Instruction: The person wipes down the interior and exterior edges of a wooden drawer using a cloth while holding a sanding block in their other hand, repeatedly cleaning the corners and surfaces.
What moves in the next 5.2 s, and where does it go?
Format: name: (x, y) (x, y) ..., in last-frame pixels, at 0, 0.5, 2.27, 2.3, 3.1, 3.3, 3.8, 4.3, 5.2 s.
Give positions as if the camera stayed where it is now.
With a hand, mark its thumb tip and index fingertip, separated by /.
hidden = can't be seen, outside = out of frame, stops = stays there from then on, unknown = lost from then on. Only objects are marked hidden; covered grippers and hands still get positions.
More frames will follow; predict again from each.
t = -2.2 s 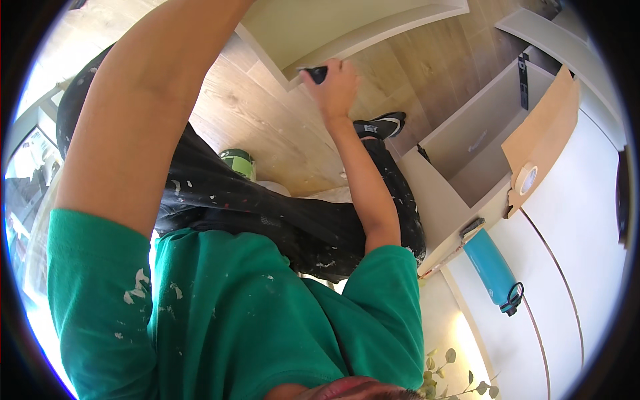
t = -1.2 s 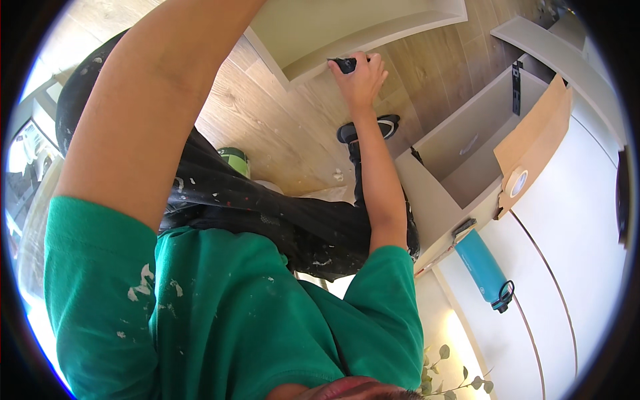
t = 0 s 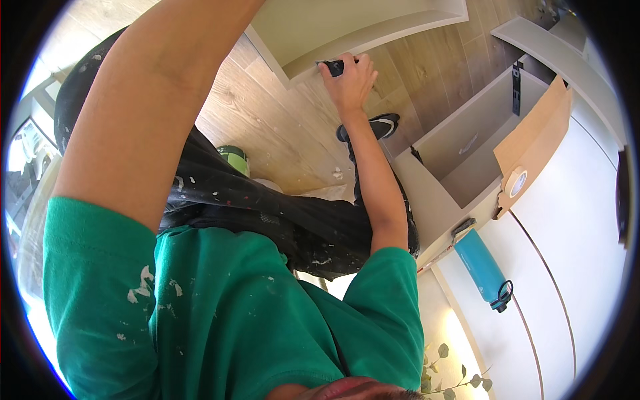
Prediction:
beige wooden drawer: (340, 18) (338, 18) (336, 15) (340, 13) outside outside (376, 14) (358, 2) (349, 8)
dark flat scraper: (334, 68) (329, 71) (313, 86) (326, 82) (445, 281) (452, 271) (453, 121) (423, 51) (415, 38)
white cloth: hidden hidden hidden hidden (265, 54) (316, 36) outside outside hidden
left hand: outside outside outside outside (297, 77)/(311, 67) (339, 57)/(355, 48) outside outside outside
right hand: (322, 69)/(338, 61) (317, 70)/(334, 63) (306, 83)/(324, 75) (315, 81)/(333, 74) (454, 297)/(460, 281) (463, 297)/(465, 276) (465, 114)/(471, 111) (422, 36)/(432, 42) (407, 35)/(421, 35)

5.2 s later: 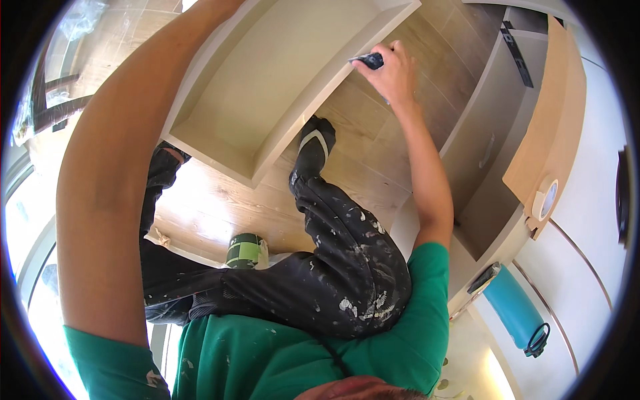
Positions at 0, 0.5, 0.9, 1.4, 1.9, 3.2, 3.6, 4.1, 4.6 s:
beige wooden drawer: (280, 68) (276, 70) (274, 68) (271, 70) (272, 72) (268, 76) stops
dark flat scraper: (370, 61) (371, 60) (364, 67) (366, 62) (367, 65) (358, 72) (355, 76) (351, 80) (351, 80)
right hand: (359, 62)/(376, 54) (357, 64)/(374, 54) (352, 68)/(367, 58) (351, 67)/(367, 57) (351, 68)/(368, 59) (344, 75)/(360, 65) (342, 79)/(357, 68) (336, 85)/(350, 72) (334, 88)/(348, 75)

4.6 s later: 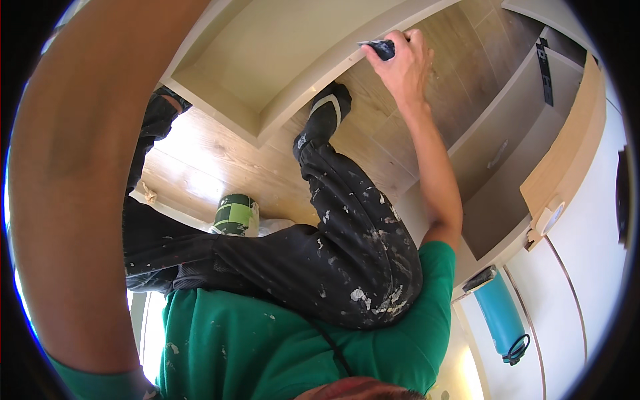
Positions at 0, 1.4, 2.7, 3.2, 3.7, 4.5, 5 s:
beige wooden drawer: (288, 34) (287, 32) hidden hidden hidden (301, 6) (301, 6)
dark flat scraper: (381, 49) (414, 36) (388, 41) (368, 53) (352, 71) (408, 177) (391, 165)
white cloth: hidden hidden hidden hidden hidden (223, 138) (335, 33)
right hand: (360, 53)/(378, 43) (397, 26)/(417, 21) (373, 41)/(393, 33) (361, 50)/(379, 40) (339, 75)/(355, 62) (403, 167)/(414, 171) (392, 152)/(402, 157)

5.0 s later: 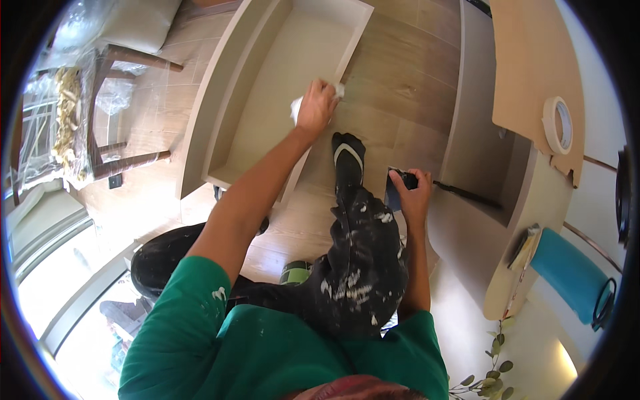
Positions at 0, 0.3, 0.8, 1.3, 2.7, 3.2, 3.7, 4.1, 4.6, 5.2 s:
beige wooden drawer: (278, 92) (278, 92) (278, 104) (278, 113) (281, 113) (281, 99) (283, 97) (282, 105) stops
dark flat scraper: (399, 186) (398, 158) (336, 119) (324, 133) (306, 173) (377, 67) (366, 92) (385, 119) (413, 84) (408, 69)
white cloth: (302, 105) (333, 94) (215, 94) hidden hidden (221, 47) (224, 53) (221, 61) stops
left hand: (337, 100)/(333, 93) (334, 99)/(328, 90) (218, 56)/(206, 49) (231, 39)/(217, 42) (232, 42)/(222, 44) (232, 45)/(221, 43) (234, 52)/(223, 48) (234, 60)/(222, 56) stops
right hand: (392, 173)/(408, 174) (391, 142)/(407, 142) (329, 123)/(340, 110) (314, 141)/(324, 127) (301, 175)/(306, 157) (356, 33)/(368, 51) (350, 64)/(365, 75) (396, 93)/(386, 95) (401, 68)/(419, 69) (396, 69)/(411, 68)

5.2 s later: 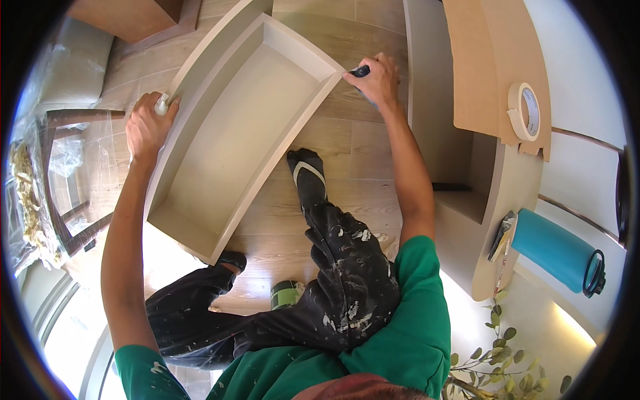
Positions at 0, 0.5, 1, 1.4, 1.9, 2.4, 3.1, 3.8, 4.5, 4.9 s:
right hand: (348, 75)/(363, 70) (347, 75)/(363, 71) (344, 73)/(360, 68) (342, 75)/(358, 69) (343, 73)/(358, 67) (342, 73)/(358, 66) (344, 72)/(362, 68) (341, 73)/(358, 67) (338, 79)/(354, 71) (334, 82)/(351, 74)

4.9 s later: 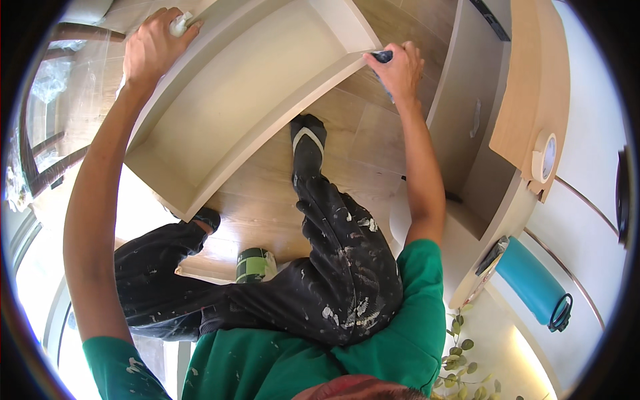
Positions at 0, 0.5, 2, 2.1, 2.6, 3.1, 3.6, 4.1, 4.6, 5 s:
dark flat scraper: (382, 60) (378, 61) (369, 67) (377, 62) (369, 66) (362, 71) (363, 73) (355, 77) (356, 74) (362, 71)
right hand: (365, 57)/(384, 54) (364, 59)/(383, 55) (357, 64)/(377, 60) (359, 63)/(380, 59) (352, 67)/(373, 63) (350, 70)/(370, 66) (351, 71)/(372, 67) (343, 76)/(364, 70) stops

